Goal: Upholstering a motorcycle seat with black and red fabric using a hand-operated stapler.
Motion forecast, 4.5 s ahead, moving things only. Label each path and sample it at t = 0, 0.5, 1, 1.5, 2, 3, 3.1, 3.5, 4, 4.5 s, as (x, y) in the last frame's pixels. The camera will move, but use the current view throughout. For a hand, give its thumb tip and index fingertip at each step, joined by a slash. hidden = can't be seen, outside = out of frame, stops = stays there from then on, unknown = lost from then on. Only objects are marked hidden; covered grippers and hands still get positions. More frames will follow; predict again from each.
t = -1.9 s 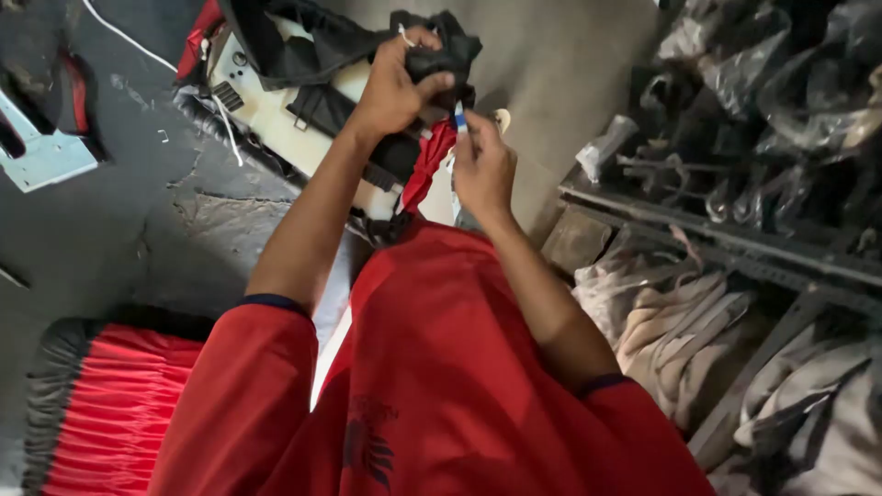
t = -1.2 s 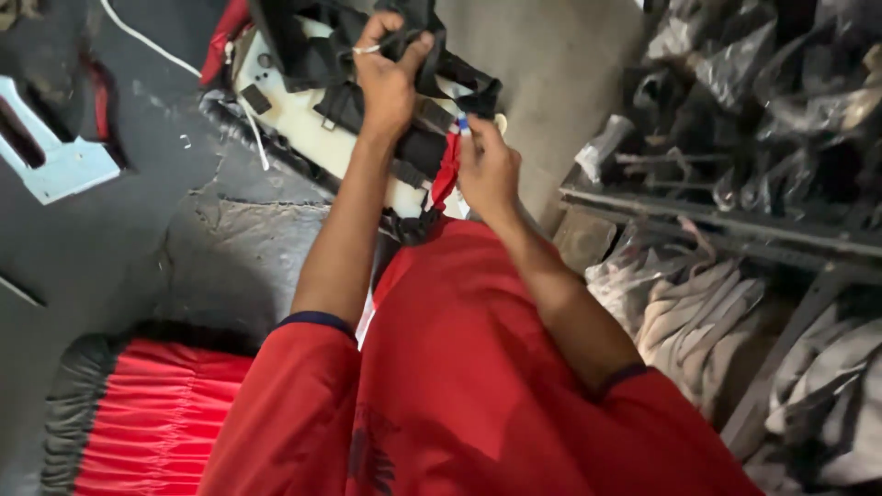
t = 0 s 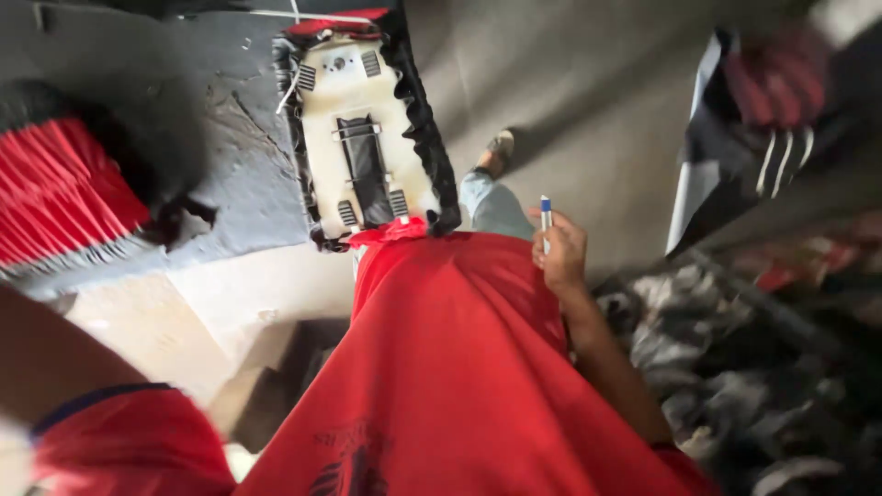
blue and white pen-like tool: (546, 220) outside outside stops
left hand: (262, 100)/(245, 73) (116, 114)/(93, 113) (466, 241)/(463, 241) (450, 201)/(455, 208) (456, 197)/(455, 198) (458, 197)/(456, 200) (460, 194)/(458, 197) (504, 198)/(497, 200) (464, 220)/(459, 224) (458, 214)/(457, 216)
right hand: (548, 228)/(531, 218) (428, 0)/outside (413, 159)/(411, 160) (439, 162)/(431, 171) (435, 171)/(431, 167) (460, 164)/(465, 166) (455, 164)/(461, 167) (450, 160)/(461, 160) (501, 138)/(489, 141) (446, 63)/(454, 74)

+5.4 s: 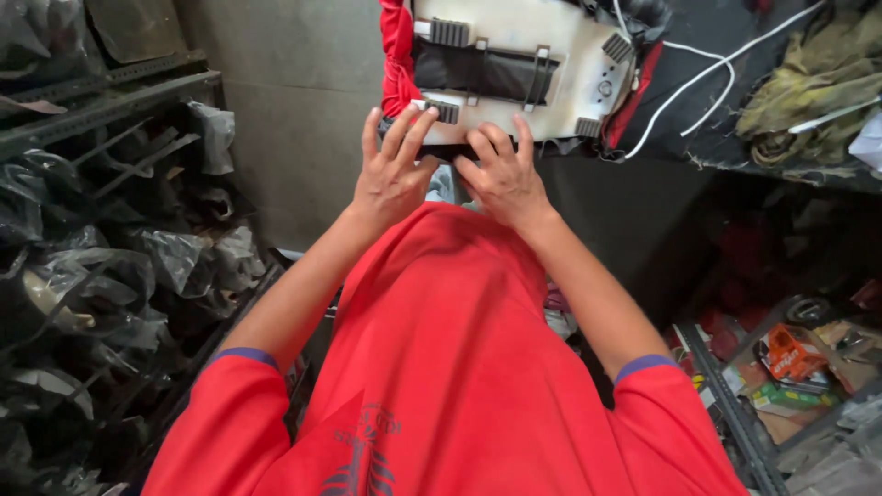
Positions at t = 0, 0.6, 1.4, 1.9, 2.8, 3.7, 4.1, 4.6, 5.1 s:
motorcycle seat with white base and red-black cover: (507, 76) (503, 15) outside outside (478, 53) (426, 1) (429, 12) (388, 4) (386, 8)
metal staple gun with red handle: hidden outside outside outside (705, 8) (582, 31) (536, 26) (518, 50) (482, 26)
left hand: (432, 166)/(423, 164) (445, 121)/(425, 88) (480, 25)/outside (484, 3)/outside (476, 84)/(482, 64) (494, 92)/(477, 92) (442, 61)/(454, 43) (431, 80)/(421, 79) (403, 67)/(411, 45)
right hand: (467, 180)/(464, 164) (493, 112)/(498, 109) outside outside (754, 101)/(686, 1) (575, 85)/(585, 57) (547, 102)/(527, 23) (507, 103)/(524, 71) (507, 106)/(481, 38)

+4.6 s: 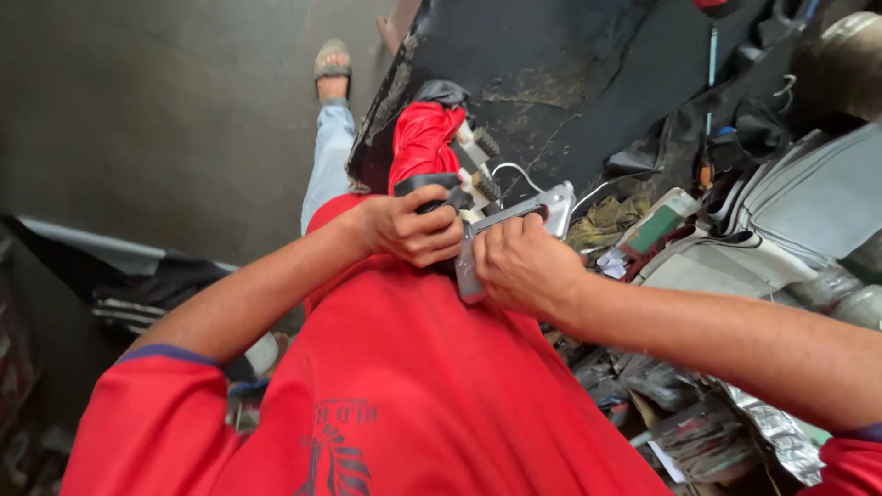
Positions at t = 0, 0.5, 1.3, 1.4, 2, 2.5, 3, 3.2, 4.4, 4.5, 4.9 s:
motorcycle seat with white base and red-black cover: (444, 186) (448, 195) (452, 185) (458, 183) (484, 188) (495, 191) (499, 202) (532, 211) (508, 189) (508, 189) (493, 175)
metal staple gun with red handle: (510, 234) (511, 238) (499, 212) (507, 193) (626, 197) (634, 204) (634, 204) (634, 204) (704, 196) (697, 209) (549, 236)
left hand: (451, 233)/(443, 228) (439, 224)/(459, 225) (432, 216)/(451, 231) (426, 221)/(444, 228) (430, 241)/(444, 244) (432, 234)/(445, 241) (438, 229)/(452, 237) (499, 233)/(518, 228) (501, 227)/(499, 233) (502, 230)/(501, 235) (508, 233)/(505, 230)
right hand: (493, 259)/(506, 242) (509, 280)/(501, 235) (481, 238)/(489, 220) (524, 242)/(509, 215) (610, 209)/(638, 195) (511, 256)/(512, 253) (612, 252)/(623, 256) (555, 279)/(599, 257) (694, 220)/(688, 204) (687, 257)/(698, 211) (555, 269)/(555, 249)

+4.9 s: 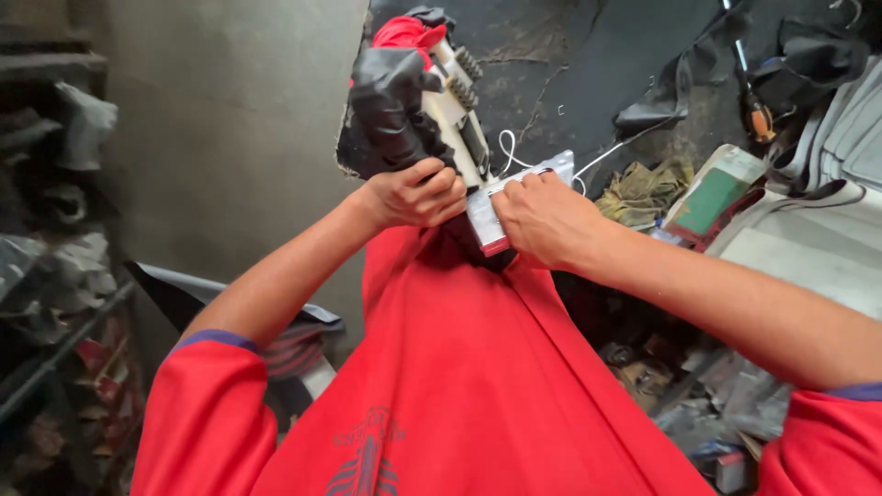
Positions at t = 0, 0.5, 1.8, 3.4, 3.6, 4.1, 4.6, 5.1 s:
motorcycle seat with white base and red-black cover: (425, 131) (415, 90) (413, 142) (443, 132) (446, 140) (431, 128) (435, 129) (445, 132)
metal staple gun with red handle: (513, 200) (520, 176) (530, 167) (674, 145) stops
white cord: (510, 149) (510, 149) (510, 149) (510, 149) (510, 149) (531, 128) (646, 107) outside
left hand: (455, 194)/(451, 191) (447, 180)/(452, 174) (405, 192)/(398, 194) (509, 214)/(478, 161) (508, 218)/(488, 154) (525, 206)/(506, 115) (522, 200)/(508, 116) (530, 181)/(506, 106)
right hand: (521, 234)/(518, 211) (498, 215)/(507, 200) (531, 218)/(518, 171) outside (670, 137)/(666, 131) (512, 122)/(517, 128) (726, 88)/(699, 90) (827, 106)/(837, 110)

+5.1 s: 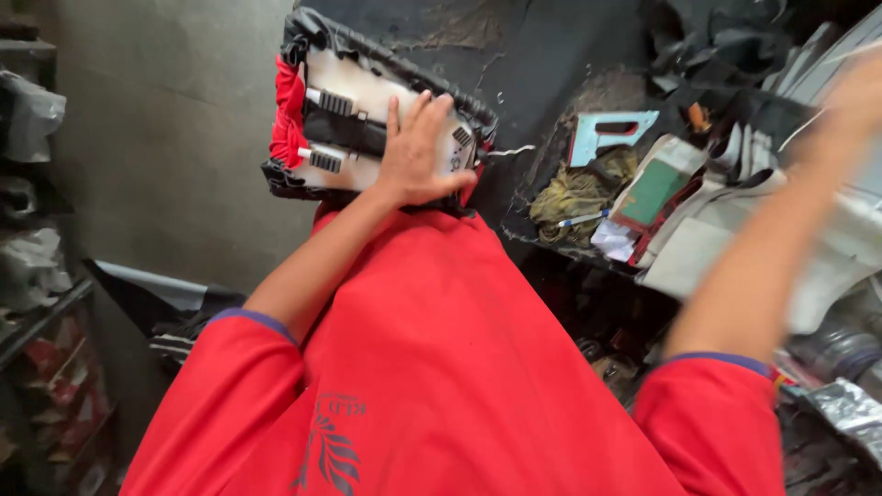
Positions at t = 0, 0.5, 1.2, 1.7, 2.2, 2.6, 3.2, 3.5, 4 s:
motorcycle seat with white base and red-black cover: (379, 121) (374, 137) (382, 135) (370, 132) (381, 130) (389, 128) (412, 128) (413, 133) (412, 138)
metal staple gun with red handle: (609, 135) (609, 135) (609, 135) (609, 135) (609, 135) (613, 136) (481, 220) (473, 219) (468, 246)
white cord: (820, 117) (749, 155) stops
left hand: (467, 173)/(441, 96) (313, 139)/(283, 90) (435, 210)/(448, 130) (261, 89)/(260, 87) unknown
right hand: (764, 103)/(774, 108) (501, 165)/(506, 146) (782, 231)/(782, 214) (470, 184)/(470, 175) (528, 208)/(534, 197) (614, 168)/(620, 135) (495, 238)/(496, 224) (480, 232)/(484, 224) (470, 269)/(470, 246)

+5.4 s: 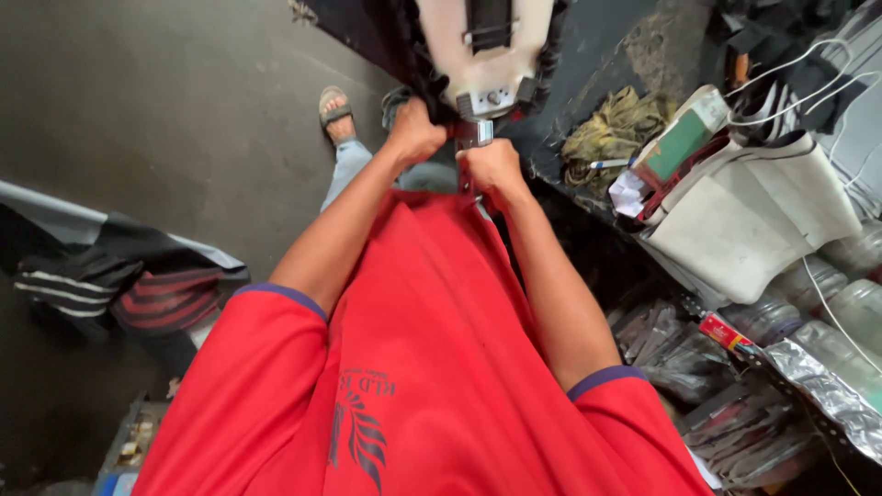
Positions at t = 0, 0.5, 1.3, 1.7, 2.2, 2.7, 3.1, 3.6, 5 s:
motorcycle seat with white base and red-black cover: (482, 34) (476, 18) (460, 9) (448, 5) (448, 5) (438, 15) (439, 26) outside (476, 23)
metal staple gun with red handle: (474, 141) (476, 136) (528, 217) (498, 183) (462, 165) (427, 153) (422, 196) (389, 274) outside
left hand: (445, 117)/(430, 104) (447, 122)/(429, 112) (450, 127)/(442, 125) (615, 284)/(652, 280) (399, 112)/(388, 100) (422, 90)/(402, 100) outside outside outside
right hand: (462, 155)/(468, 161) (453, 143)/(464, 151) (519, 220)/(516, 217) (491, 211)/(493, 185) (453, 180)/(451, 176) (416, 137)/(411, 148) (413, 194)/(415, 182) (387, 276)/(388, 262) outside

